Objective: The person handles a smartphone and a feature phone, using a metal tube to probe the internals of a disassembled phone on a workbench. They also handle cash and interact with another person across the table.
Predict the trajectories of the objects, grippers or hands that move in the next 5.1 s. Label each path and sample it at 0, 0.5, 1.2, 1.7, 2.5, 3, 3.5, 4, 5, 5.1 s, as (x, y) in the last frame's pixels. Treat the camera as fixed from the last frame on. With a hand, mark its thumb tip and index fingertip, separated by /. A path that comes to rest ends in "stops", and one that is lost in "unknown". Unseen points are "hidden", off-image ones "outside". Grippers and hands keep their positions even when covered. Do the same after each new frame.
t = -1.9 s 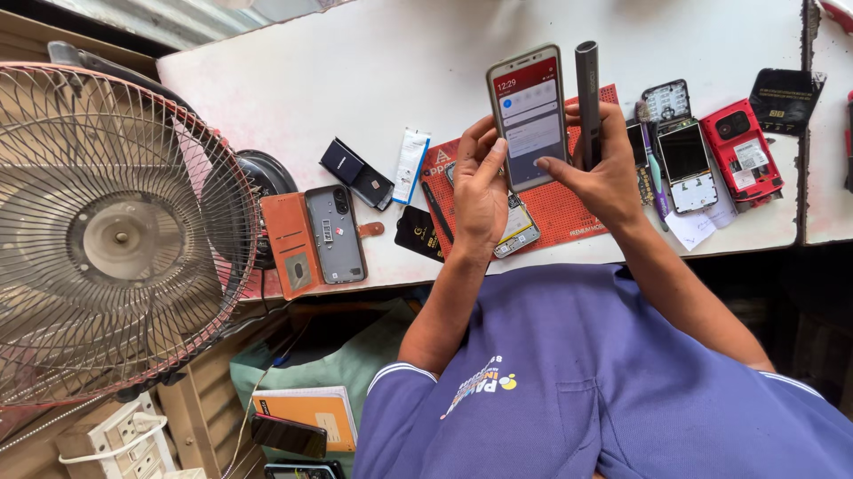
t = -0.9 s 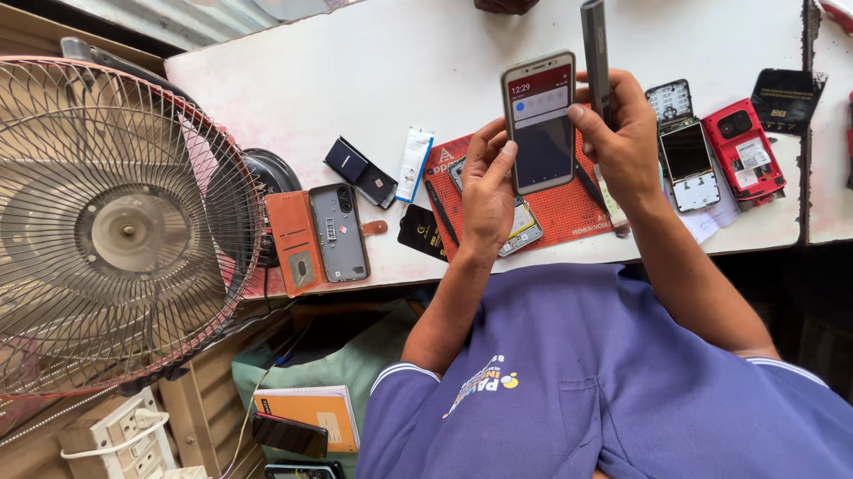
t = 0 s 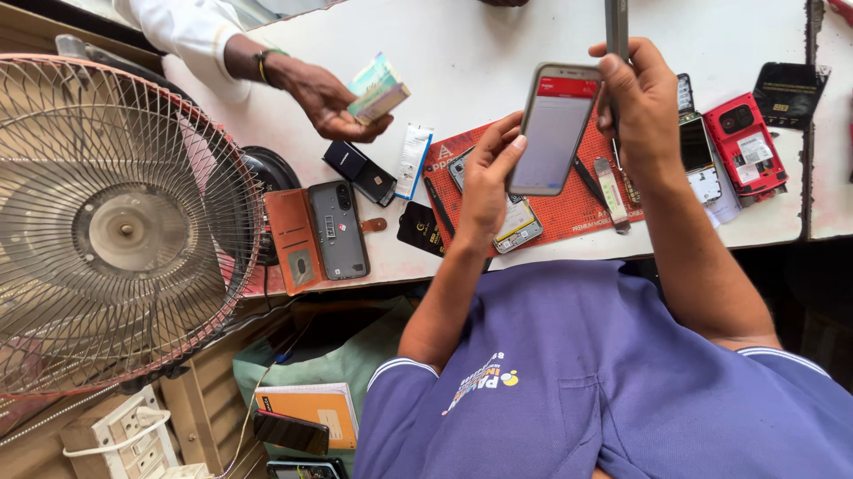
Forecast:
smartphone with lit screen in a pale case: (554, 129) (589, 101) (593, 24) stops
grey metal tube screwdriver: (617, 33) (700, 27) (697, 52) (540, 157) (517, 191) stops
bunch of green and purple banknotes: (378, 89) (378, 89) (377, 164) (392, 210) (521, 244) (507, 195) (526, 197) (497, 198) (410, 178) (410, 180)
left hand: (521, 143)/(526, 116) (542, 76)/(553, 71) (417, 129)/(402, 147) (410, 185)/(414, 180) (480, 196)/(489, 193) (478, 168)/(484, 178) (501, 173)/(495, 173) (482, 166)/(485, 162) (408, 163)/(401, 157) (403, 160)/(392, 168)
right hand: (600, 62)/(595, 58) (666, 61)/(671, 53) (672, 36)/(688, 27) (547, 173)/(529, 152) (525, 180)/(506, 155) (546, 138)/(527, 145) (552, 134)/(537, 141) (531, 155)/(521, 166) (552, 158)/(545, 168) (552, 158)/(546, 168)

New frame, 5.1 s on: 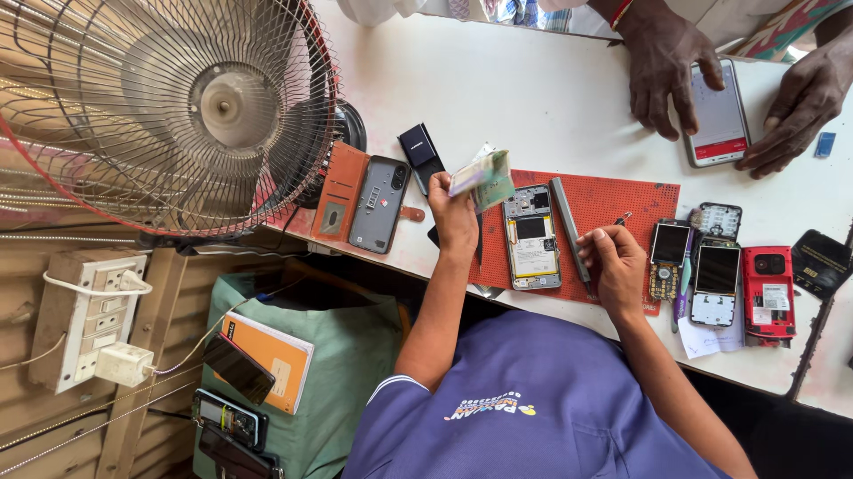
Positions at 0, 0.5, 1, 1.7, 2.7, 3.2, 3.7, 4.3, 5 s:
bunch of green and purple banknotes: (485, 178) (473, 157) (491, 155) (498, 158) (497, 161) (498, 148) (503, 125) (498, 100) (504, 99)
left hand: (466, 172)/(452, 174) (462, 171)/(463, 156) (478, 175)/(484, 155) (486, 167)/(488, 144) (483, 177)/(491, 153) (498, 163)/(490, 135) (491, 140)/(491, 113) (497, 113)/(485, 88) (497, 100)/(486, 81)

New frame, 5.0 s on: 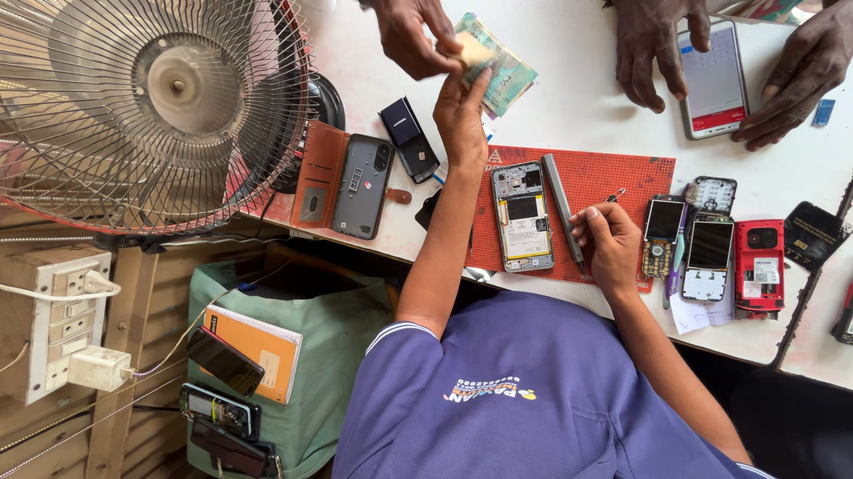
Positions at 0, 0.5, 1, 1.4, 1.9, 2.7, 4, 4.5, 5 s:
bunch of green and purple banknotes: (492, 67) (505, 87) (495, 83) (503, 102) (524, 137) (492, 138) (451, 199) (430, 289) (471, 284)
orange-brown banknote: (472, 51) (491, 62) (499, 70) (508, 81) (549, 103) (556, 25) (550, 13) outside (504, 17)
left hand: (485, 68)/(472, 47) (484, 76)/(488, 69) (492, 83)/(489, 82) (504, 94)/(498, 92) (512, 122)/(519, 133) (470, 132)/(488, 137) (444, 193)/(445, 183) (435, 280)/(433, 272) (471, 266)/(470, 250)

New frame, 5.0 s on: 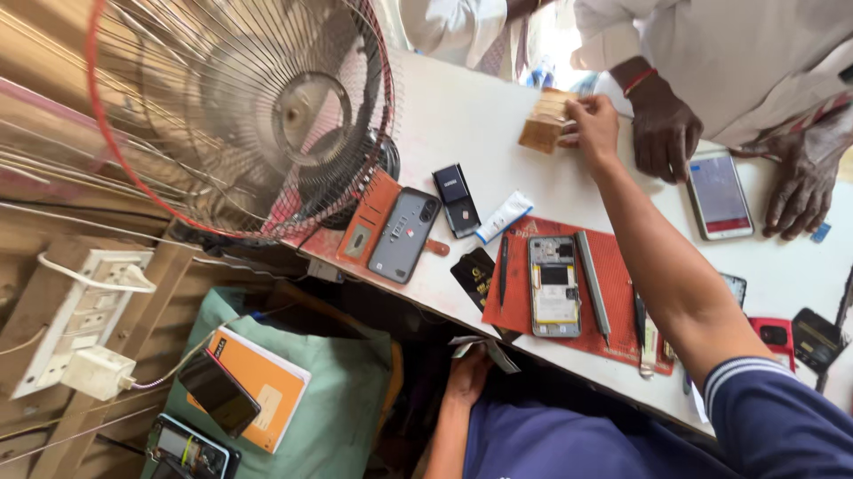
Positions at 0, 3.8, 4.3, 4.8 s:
left hand: (485, 333)/(485, 316) (228, 379)/(195, 410) (505, 286)/(505, 273) (380, 236)/(378, 231)

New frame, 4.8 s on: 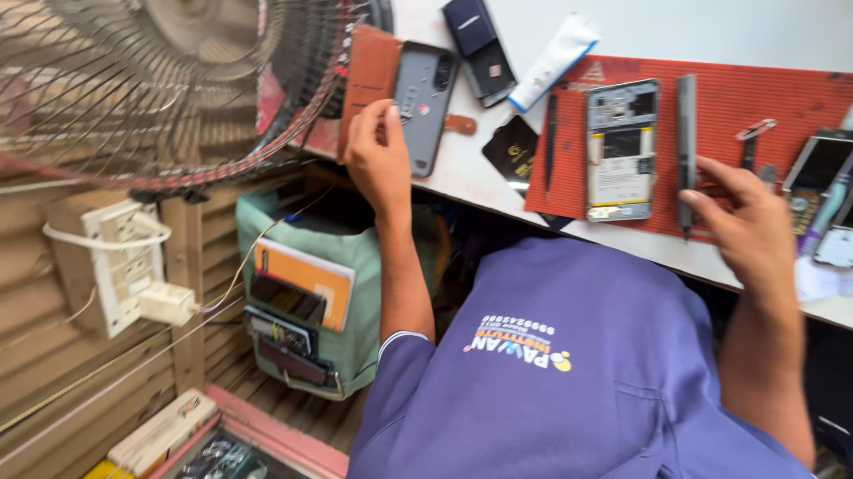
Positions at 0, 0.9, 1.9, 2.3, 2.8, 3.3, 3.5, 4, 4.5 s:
grey metal tube screwdriver: (686, 156) outside (819, 178) (820, 158) (839, 120) (825, 139) (817, 115) (713, 71) (700, 73)
left hand: (391, 110)/(388, 103) (522, 128)/(514, 127) (618, 166)/(619, 160) (620, 169)/(614, 156) (644, 175)/(638, 156) (637, 162)/(627, 152) (635, 159)/(625, 148) (601, 96)/(611, 76) (595, 95)/(610, 73)
right hand: (687, 197)/(699, 167) (753, 155)/(781, 123) (722, 188)/(809, 139) (737, 163)/(806, 116) (712, 144)/(771, 124) (695, 155)/(755, 124) (706, 147)/(739, 107) (648, 89)/(679, 59) (644, 89)/(669, 60)

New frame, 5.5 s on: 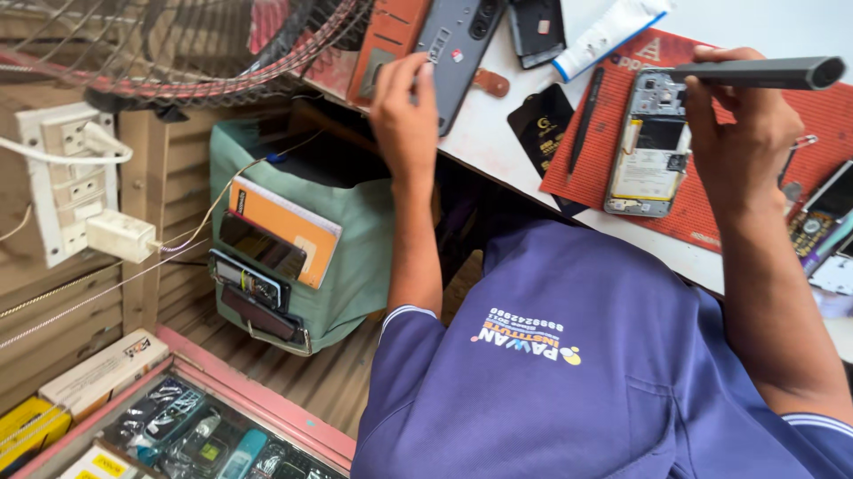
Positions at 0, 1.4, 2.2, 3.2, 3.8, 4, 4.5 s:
grey metal tube screwdriver: (757, 73) (718, 105) outside (849, 129) (791, 130) stops
left hand: (423, 65)/(420, 54) (628, 117)/(618, 107) (654, 126)/(648, 113) (660, 129)/(653, 118) (666, 123)/(666, 114) stops
right hand: (697, 73)/(708, 62) (668, 100)/(689, 66) (734, 130)/(778, 108) (729, 129)/(779, 112) (710, 132)/(749, 101) (712, 131)/(753, 92) (711, 129)/(749, 100)

